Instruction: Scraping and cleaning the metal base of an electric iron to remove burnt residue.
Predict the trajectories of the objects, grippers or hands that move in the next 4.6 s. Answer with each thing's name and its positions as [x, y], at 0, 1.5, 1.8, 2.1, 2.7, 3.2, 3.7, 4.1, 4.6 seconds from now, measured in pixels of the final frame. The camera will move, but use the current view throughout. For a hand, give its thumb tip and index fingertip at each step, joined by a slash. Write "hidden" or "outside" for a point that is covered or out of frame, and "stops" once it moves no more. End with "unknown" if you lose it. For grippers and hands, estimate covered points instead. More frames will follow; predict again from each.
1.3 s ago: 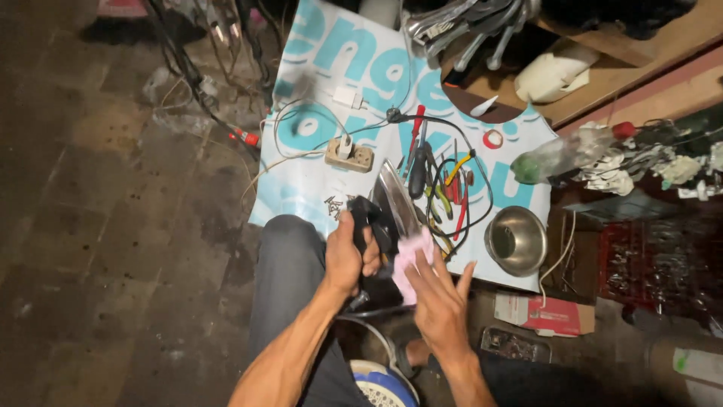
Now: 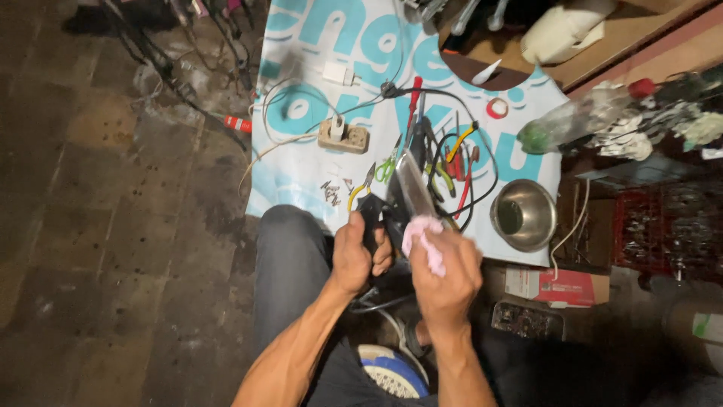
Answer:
pink cloth: [425, 241] [441, 276] [442, 279] [451, 262] [461, 171] stops
left hand: [348, 210]/[378, 240] [323, 202]/[357, 233] [329, 199]/[362, 231] [337, 192]/[361, 222] [359, 189]/[380, 222] [367, 200]/[389, 237] [366, 201]/[388, 237] [367, 198]/[382, 228] [385, 186]/[395, 205]
right hand: [419, 233]/[424, 234] [439, 269]/[449, 259] [442, 268]/[447, 256] [463, 248]/[469, 238] [451, 197]/[472, 179] [439, 227]/[434, 207] [436, 228]/[435, 206] [437, 239]/[437, 228] [473, 291]/[477, 279]

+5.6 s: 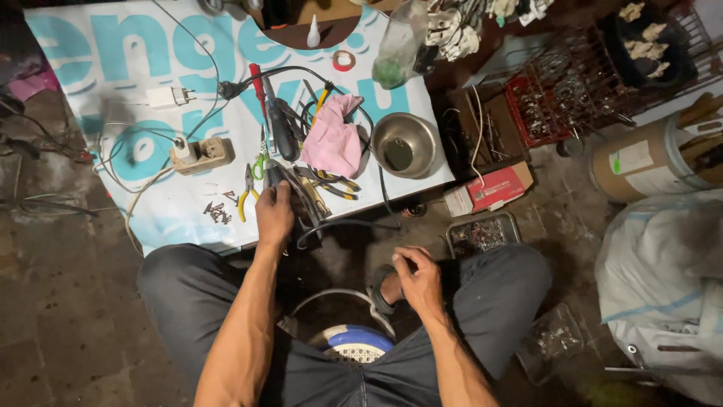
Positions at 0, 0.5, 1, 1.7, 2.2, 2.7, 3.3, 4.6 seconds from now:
pink cloth: [333, 137] [333, 137] [333, 137] [333, 137] [333, 137] [343, 140] [310, 339] [236, 254]
left hand: [287, 182]/[289, 196] [257, 196]/[254, 192] [325, 325]/[367, 304] [292, 310]/[288, 292] [287, 275]/[287, 268] [280, 232]/[267, 225] [346, 319]/[345, 251] [187, 229]/[200, 238]
right hand: [395, 258]/[395, 253] [397, 265]/[392, 245] [342, 352]/[331, 305] [370, 306]/[351, 309] [396, 223]/[396, 218] [354, 150]/[346, 132] [306, 347]/[326, 348] [288, 345]/[270, 344]

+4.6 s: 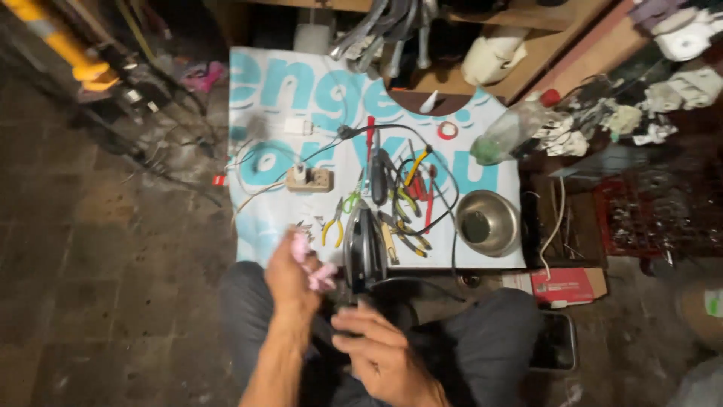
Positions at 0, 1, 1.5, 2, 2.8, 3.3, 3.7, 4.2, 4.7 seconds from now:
black electric iron with metal soleplate: [364, 246] [374, 224] [383, 251] [354, 269] [355, 256] [361, 242] [363, 232] stops
pink cloth: [312, 262] [323, 114] stops
red toothbrush: [430, 201] [450, 163] [574, 244] [485, 230] [489, 231] [491, 237] [504, 240] [419, 261] [387, 242]
left hand: [291, 232]/[298, 242] [375, 246]/[379, 243] [369, 248]/[375, 243] [359, 289]/[354, 283] [344, 226]/[341, 239] [347, 217]/[346, 225] [339, 205]/[349, 216] [340, 199]/[352, 212] [349, 204]/[356, 224]
right hand: [347, 350]/[335, 344] [430, 189]/[437, 188] [541, 263]/[546, 253] [478, 257]/[477, 248] [495, 251]/[490, 237] [493, 256]/[489, 245] [506, 259]/[502, 244] [421, 288]/[422, 266] [391, 266]/[388, 246]

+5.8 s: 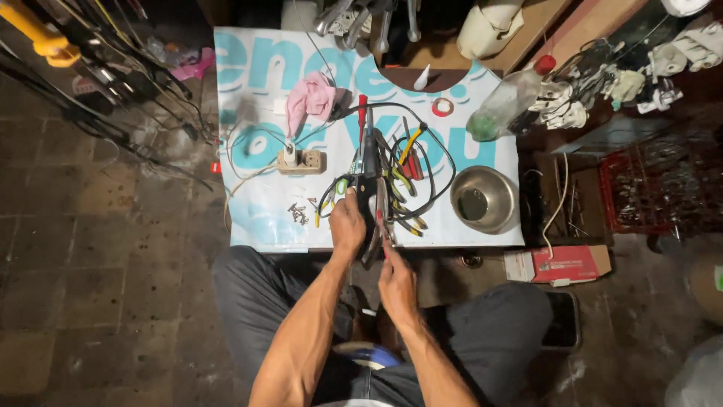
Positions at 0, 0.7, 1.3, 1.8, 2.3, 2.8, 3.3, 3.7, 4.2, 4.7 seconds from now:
black electric iron with metal soleplate: [368, 217] [369, 217] [373, 211] [372, 212] [371, 213] [367, 206] [371, 205] [370, 199] [369, 204] [369, 209]
red toothbrush: [383, 232] [383, 227] [387, 240] [379, 265] [375, 269] [386, 277] [396, 256] [394, 265] [395, 226] [391, 209]
left hand: [351, 190]/[358, 211] [351, 189]/[360, 211] [359, 182]/[367, 202] [360, 183]/[365, 202] [360, 183]/[365, 201] [351, 194]/[348, 188] [340, 184]/[364, 199] [344, 176]/[361, 197] [337, 190]/[354, 205] [345, 192]/[359, 207]
right hand: [386, 262]/[382, 245] [388, 259]/[382, 243] [388, 263]/[384, 251] [394, 288]/[382, 270] [395, 290]/[380, 279] [388, 300]/[389, 277] [399, 283]/[395, 262] [396, 286]/[393, 272] [403, 253]/[398, 244] [403, 238]/[396, 225]

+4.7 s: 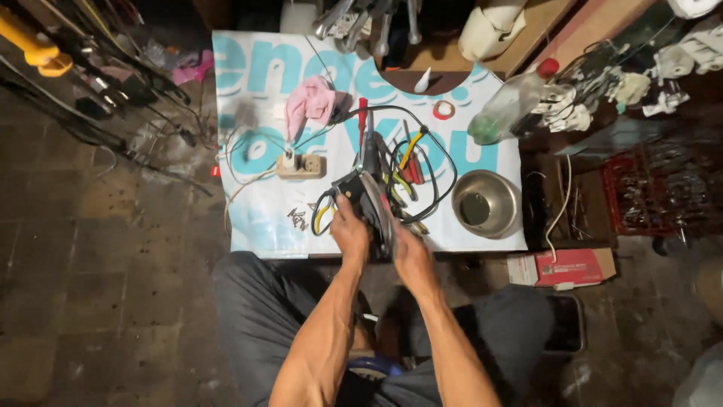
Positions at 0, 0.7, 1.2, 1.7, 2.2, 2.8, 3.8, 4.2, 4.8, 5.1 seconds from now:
black electric iron with metal soleplate: [367, 213] [365, 206] [362, 215] [374, 218] [377, 216] [376, 214] [361, 243] [364, 230] stops
red toothbrush: [390, 213] [393, 231] [374, 189] [387, 216] [387, 207] [387, 204] [382, 237] [385, 236] [375, 238] [377, 226]
left hand: [342, 196]/[357, 210] [333, 188]/[353, 204] [334, 197]/[355, 210] [359, 187]/[364, 206] [367, 182]/[368, 203] [367, 181]/[370, 204] [354, 205]/[354, 227] [359, 191]/[355, 212] stops
right hand: [402, 241]/[395, 228] [402, 265]/[396, 248] [391, 218]/[380, 201] [392, 251]/[387, 231] [392, 238]/[387, 218] [391, 240]/[387, 219] [388, 265]/[385, 242] [389, 261]/[387, 241] [378, 260]/[373, 247] [381, 251]/[375, 243]

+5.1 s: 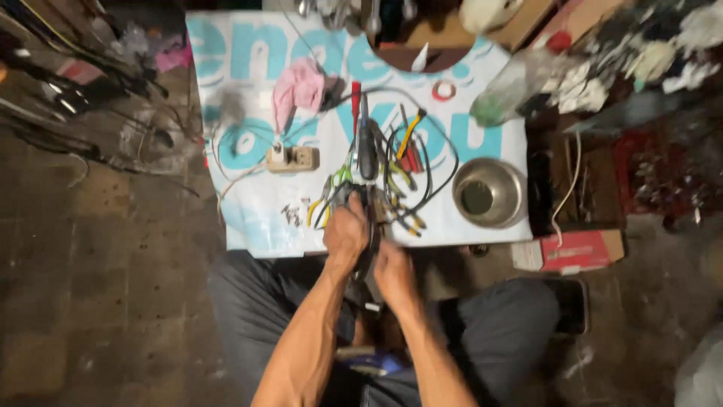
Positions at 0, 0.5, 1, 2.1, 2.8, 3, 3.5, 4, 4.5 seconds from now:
red toothbrush: [377, 230] [378, 226] [377, 211] [380, 239] [379, 220] [375, 248] [372, 289] [365, 302] [364, 293]
left hand: [355, 195]/[352, 218] [356, 197]/[352, 220] [358, 192]/[355, 216] [352, 195]/[340, 223] [359, 196]/[347, 226] [357, 196]/[345, 227] [355, 200]/[350, 233] stops
right hand: [382, 256]/[375, 247] [382, 249]/[377, 242] [384, 238]/[376, 228] [383, 263]/[377, 253] [380, 238]/[374, 230] [376, 268]/[370, 261] [369, 312]/[370, 290] [368, 328]/[365, 306] [378, 315]/[369, 300]

